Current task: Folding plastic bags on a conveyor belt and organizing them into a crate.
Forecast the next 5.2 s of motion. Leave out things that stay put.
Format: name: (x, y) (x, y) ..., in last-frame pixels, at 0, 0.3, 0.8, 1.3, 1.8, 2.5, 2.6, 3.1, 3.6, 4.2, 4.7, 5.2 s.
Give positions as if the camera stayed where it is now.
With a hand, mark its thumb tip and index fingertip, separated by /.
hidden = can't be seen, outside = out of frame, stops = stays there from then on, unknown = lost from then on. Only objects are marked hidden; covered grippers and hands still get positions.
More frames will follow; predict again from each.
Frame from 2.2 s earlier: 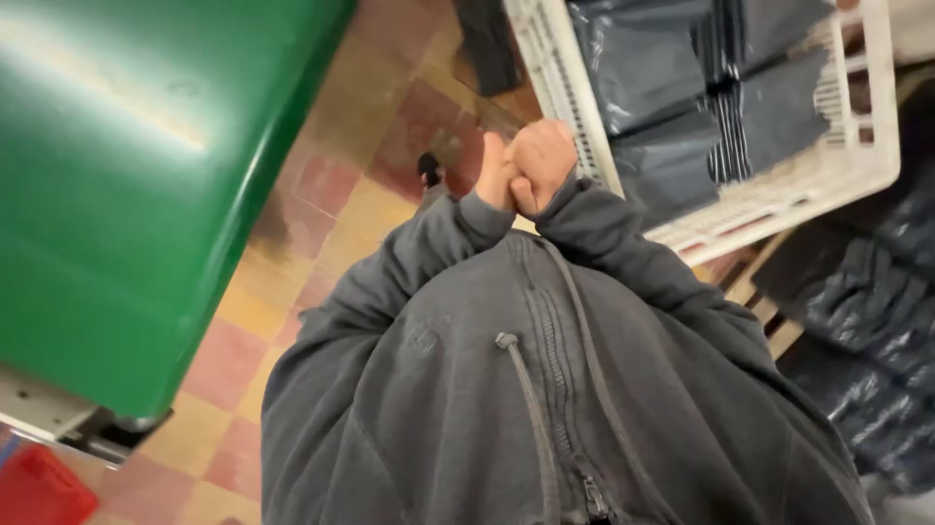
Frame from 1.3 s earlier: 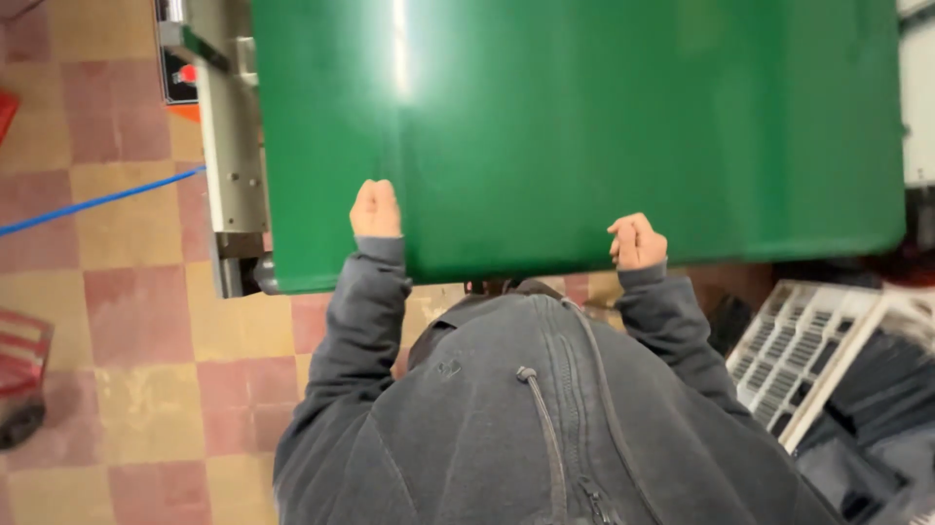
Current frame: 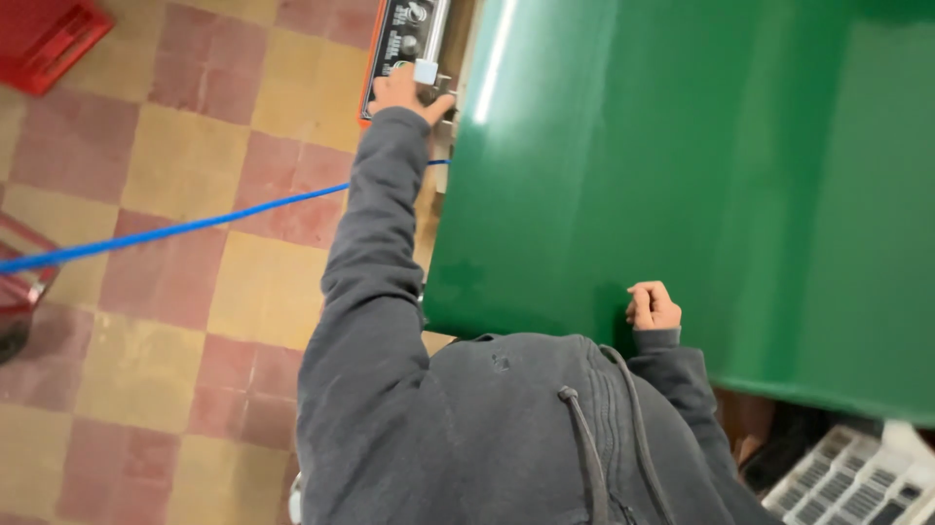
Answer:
left hand: (451, 104)/(419, 67) (464, 107)/(449, 84) (457, 157)/(430, 125) (588, 227)/(593, 201) (608, 235)/(614, 209) (631, 274)/(621, 283) (650, 304)/(639, 315) (694, 374)/(684, 379) (730, 477)/(723, 453) (770, 481)/(745, 466) (705, 423)/(709, 398) (742, 462)/(737, 411)
right hand: (640, 286)/(634, 291) (683, 356)/(678, 357) (744, 457)/(768, 473) (741, 436)/(780, 470) (745, 457)/(781, 486) (728, 437)/(737, 438) (736, 432)/(735, 434) (735, 461)/(726, 459) (773, 458)/(746, 405) (796, 480)/(788, 434) (673, 380)/(642, 357) (766, 368)/(740, 329)

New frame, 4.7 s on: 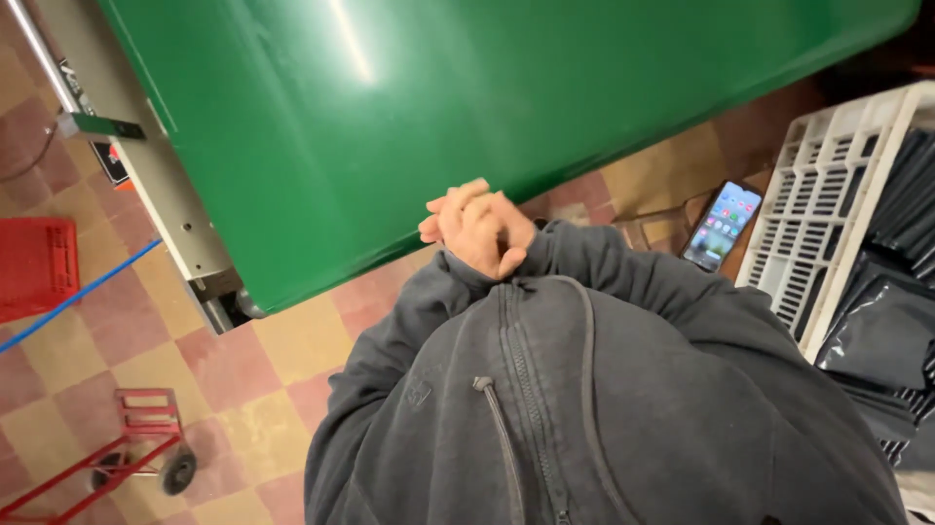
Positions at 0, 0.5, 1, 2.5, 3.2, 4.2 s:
left hand: (514, 235)/(501, 208) (514, 257)/(516, 206) (518, 207)/(519, 238) (539, 282)/(521, 269) (504, 192)/(506, 206) (482, 241)/(455, 173)
right hand: (459, 216)/(436, 212) (448, 156)/(416, 134) (511, 214)/(484, 216) (510, 281)/(450, 258) (489, 146)/(460, 185) (448, 144)/(414, 143)

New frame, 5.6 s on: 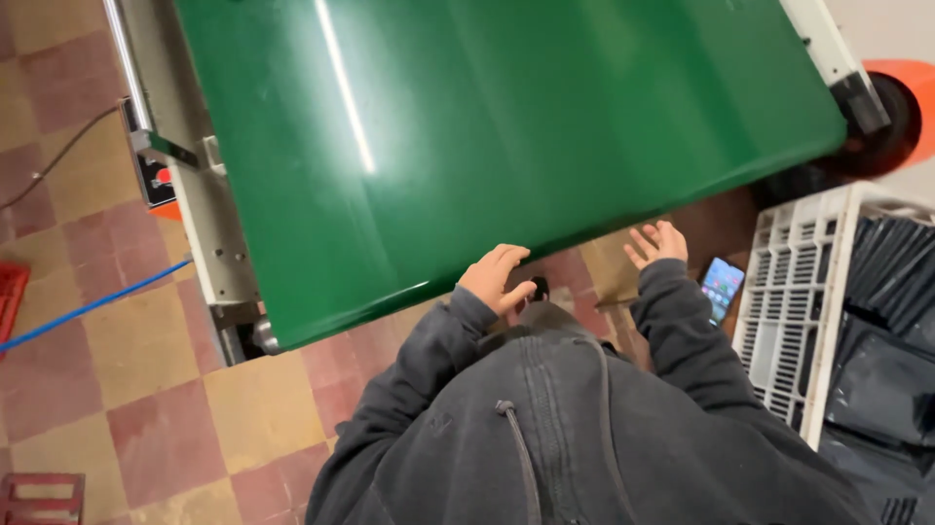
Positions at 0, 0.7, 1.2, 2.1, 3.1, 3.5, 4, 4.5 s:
black plastic bag: hidden (634, 98) (647, 99) (605, 81) (634, 94) (644, 117) (643, 100) (639, 100)
black plastic bag: hidden (365, 128) (365, 128) (365, 128) (365, 128) (365, 128) (365, 128) (373, 166)
left hand: (533, 286)/(525, 252) (591, 243)/(609, 197) (627, 217)/(651, 195) (563, 58)/(540, 41) (568, 172)/(564, 168) (599, 115)/(591, 120) (591, 135)/(566, 117) (404, 310)/(402, 289)
right hand: (666, 222)/(660, 222) (678, 218)/(679, 214) (735, 221)/(783, 180) (619, 44)/(624, 18) (623, 160)/(609, 136) (660, 150)/(657, 141) (665, 127)/(695, 100) (491, 263)/(462, 252)

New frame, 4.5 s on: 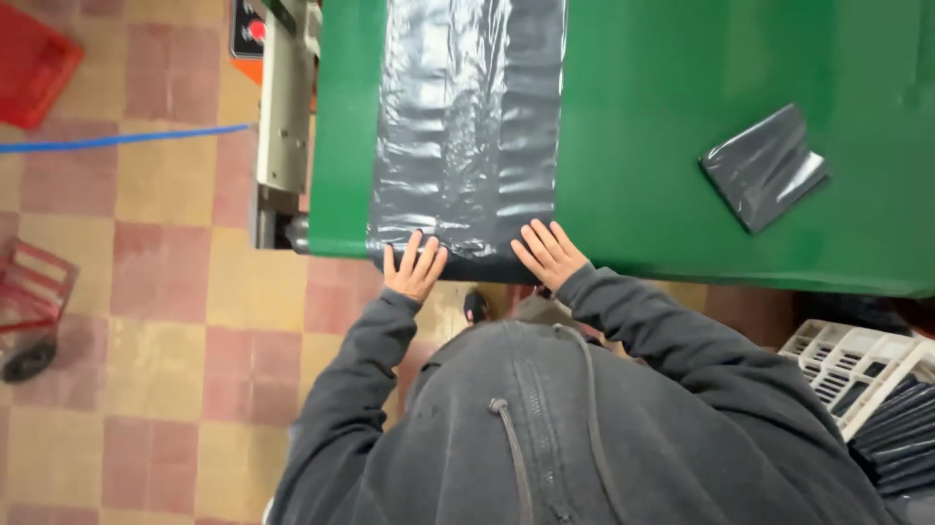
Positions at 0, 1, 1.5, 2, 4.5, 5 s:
black plastic bag: (763, 166) (763, 166) (763, 166) (763, 166) (722, 173) (889, 246)
black plastic bag: (467, 117) (488, 101) (489, 95) (491, 119) (718, 166) (831, 214)
left hand: (434, 265)/(442, 246) (408, 32)/(399, 31) (467, 54)/(471, 62) (407, 94)/(397, 81) (741, 134)/(721, 107) (852, 233)/(883, 223)
right hand: (537, 260)/(516, 239) (558, 36)/(568, 21) (539, 36)/(546, 10) (546, 139)/(539, 131) unknown

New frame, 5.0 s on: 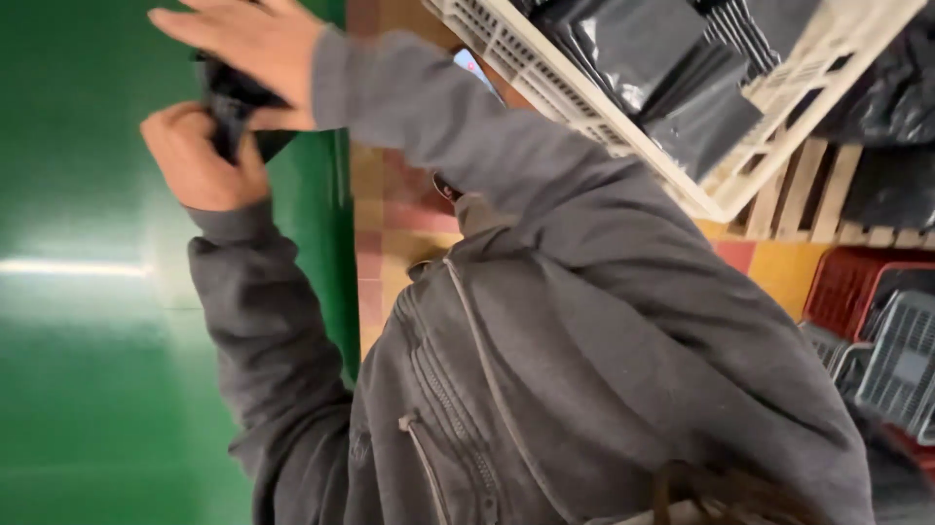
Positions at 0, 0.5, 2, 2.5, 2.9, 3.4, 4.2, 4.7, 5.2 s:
black plastic bag: hidden hidden (76, 201) (193, 157) (160, 166) (151, 133) (168, 139) (167, 133) (239, 114)
left hand: (238, 126)/(210, 117) (547, 177)/(547, 157) (355, 316)/(305, 304) (338, 196)/(324, 167) (207, 228)/(202, 217) (112, 209)/(108, 219) (150, 251)/(171, 209) (264, 220)/(257, 221) (199, 153)/(215, 167)
right hand: (255, 110)/(172, 18) (670, 19)/(671, 2) (352, 133)/(360, 105) (406, 115)/(373, 77) outside unknown

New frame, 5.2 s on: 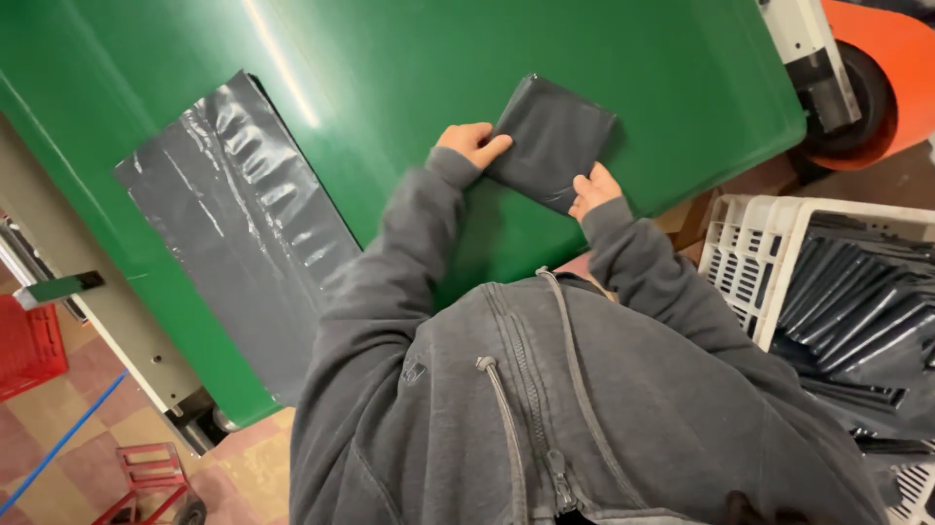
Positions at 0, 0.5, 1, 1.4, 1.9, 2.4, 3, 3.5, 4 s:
black plastic bag: (551, 143) (546, 127) (565, 130) stops
black plastic bag: (238, 233) (238, 233) (313, 291) (301, 297) (295, 174) (273, 176) (270, 223) (263, 232) (338, 201)
left hand: (509, 137)/(496, 145) (454, 213)/(426, 188) (349, 367)/(309, 356) (315, 386)/(302, 360) (154, 214)/(194, 204) (184, 213)/(181, 217) (148, 238)/(202, 209) (251, 295)/(237, 281) (267, 188)/(297, 212)
right hand: (577, 177)/(574, 159) (525, 213)/(531, 178) (423, 323)/(373, 329) (397, 315)/(371, 317) (292, 106)/(292, 92) (256, 106)/(252, 62) (279, 224)/(260, 226) (284, 268)/(251, 260) (356, 236)/(343, 217)

